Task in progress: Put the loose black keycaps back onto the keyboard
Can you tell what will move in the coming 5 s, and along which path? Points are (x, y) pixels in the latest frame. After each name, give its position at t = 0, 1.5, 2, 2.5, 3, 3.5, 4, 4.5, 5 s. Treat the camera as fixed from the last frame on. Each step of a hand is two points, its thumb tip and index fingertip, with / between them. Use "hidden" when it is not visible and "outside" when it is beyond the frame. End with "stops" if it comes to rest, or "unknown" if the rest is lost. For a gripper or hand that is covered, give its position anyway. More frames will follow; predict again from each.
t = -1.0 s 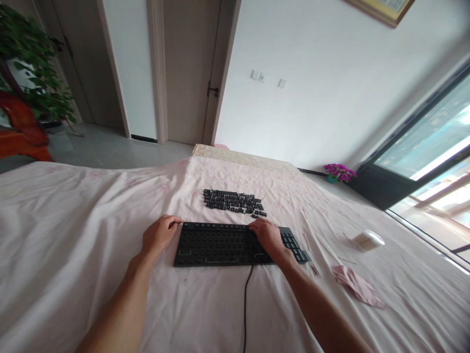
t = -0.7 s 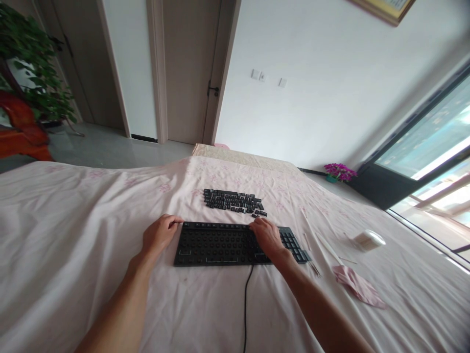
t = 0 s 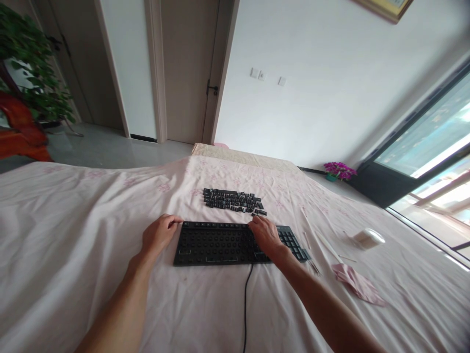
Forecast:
black keycap: hidden (232, 237) (232, 237) (231, 238) (231, 238) (255, 221) hidden hidden hidden
left hand: (174, 223)/(181, 222) (230, 238)/(231, 234) (228, 238)/(230, 236) (225, 239)/(229, 238) (225, 242)/(229, 240) (194, 221)/(196, 219) (185, 222)/(187, 221) stops
right hand: (252, 227)/(252, 231) (236, 237)/(233, 244) (236, 237)/(232, 246) (235, 239)/(232, 239) (235, 242)/(233, 238) (257, 222)/(253, 222) (252, 224)/(249, 225) (250, 225)/(250, 230) (253, 235)/(247, 228)

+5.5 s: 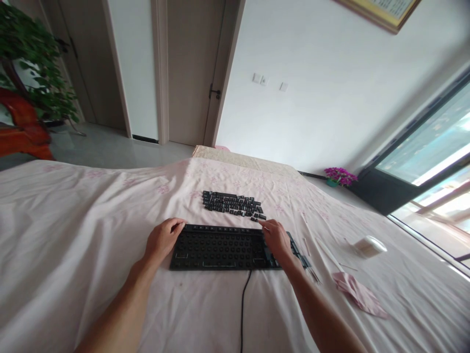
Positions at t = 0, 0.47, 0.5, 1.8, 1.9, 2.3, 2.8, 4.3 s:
black keycap: (254, 219) (253, 218) (253, 218) (248, 219) (249, 219) (250, 223) (253, 231) hidden
right hand: (265, 228)/(258, 222) (256, 217)/(254, 220) (255, 217)/(254, 220) (249, 221)/(247, 220) (250, 220)/(248, 219) (253, 224)/(249, 222) (256, 231)/(253, 232) (267, 227)/(258, 222)

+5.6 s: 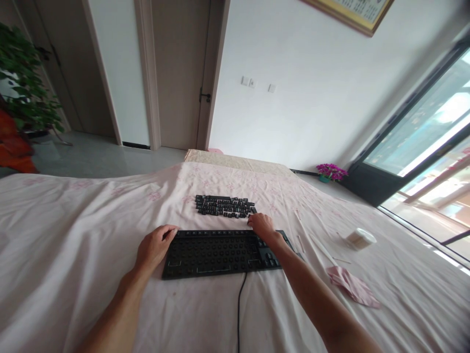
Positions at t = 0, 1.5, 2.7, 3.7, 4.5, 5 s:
black keycap: (250, 222) (255, 231) hidden hidden hidden hidden
left hand: (175, 231)/(177, 231) (175, 230)/(177, 231) (175, 231)/(177, 231) (165, 246)/(171, 236) stops
right hand: (251, 224)/(250, 225) (257, 230)/(253, 230) (257, 241)/(249, 231) (295, 244)/(290, 235) stops

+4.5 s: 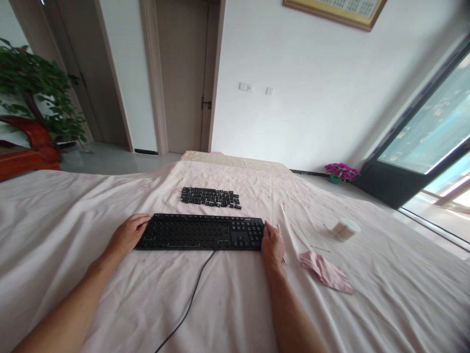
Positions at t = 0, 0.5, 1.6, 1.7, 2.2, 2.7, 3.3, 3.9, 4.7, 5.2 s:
black wired keyboard: (205, 232) (206, 231) (207, 231) (206, 231) (209, 231) (215, 232) stops
black keycap: hidden hidden hidden hidden hidden hidden hidden (179, 199) (176, 197) (143, 209)
left hand: (146, 223)/(152, 219) (146, 222)/(152, 219) (147, 221)/(153, 219) (147, 221)/(153, 218) (146, 221)/(155, 215) (143, 224)/(155, 213) (141, 218)/(152, 213) (141, 219)/(152, 213) (141, 216)/(149, 209) (141, 212)/(144, 205)
right hand: (268, 228)/(266, 222) (268, 230)/(265, 222) (267, 230)/(265, 222) (267, 230)/(264, 222) (266, 229)/(264, 222) (222, 213)/(220, 209) (182, 196)/(184, 198) (180, 199)/(182, 198) (176, 197)/(176, 197) (141, 207)/(146, 211)

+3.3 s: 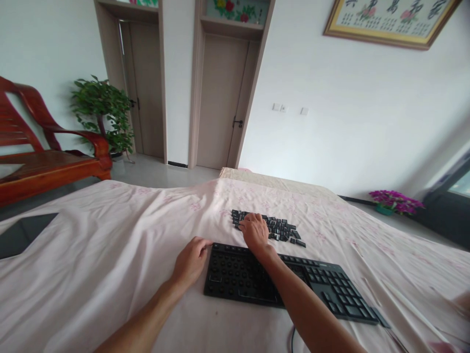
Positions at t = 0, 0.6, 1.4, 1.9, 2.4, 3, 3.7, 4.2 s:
black keycap: hidden (236, 228) (234, 226) (221, 247) (224, 254) (223, 254) (214, 249) (212, 250)
left hand: (203, 250)/(213, 245) (202, 251)/(212, 245) (204, 248)/(211, 239) (220, 251)/(221, 242) (223, 255)/(224, 250) (223, 256)/(223, 246) (202, 247)/(211, 243) (201, 247)/(211, 244)
right hand: (241, 225)/(241, 227) (237, 227)/(238, 227) (234, 227)/(234, 226) (225, 248)/(223, 249) unknown

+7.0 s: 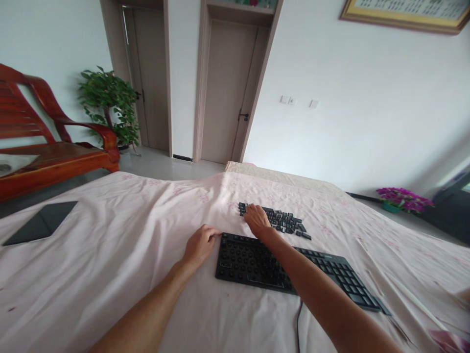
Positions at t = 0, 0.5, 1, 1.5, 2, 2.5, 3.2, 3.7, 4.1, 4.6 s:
black keycap: (245, 220) (241, 224) (230, 243) stops
right hand: (248, 217)/(247, 220) (243, 226)/(241, 224) (232, 245)/(231, 244) (233, 243)/(233, 247) (236, 250)/(230, 248) (238, 250)/(229, 245) (233, 244)/(230, 242) stops

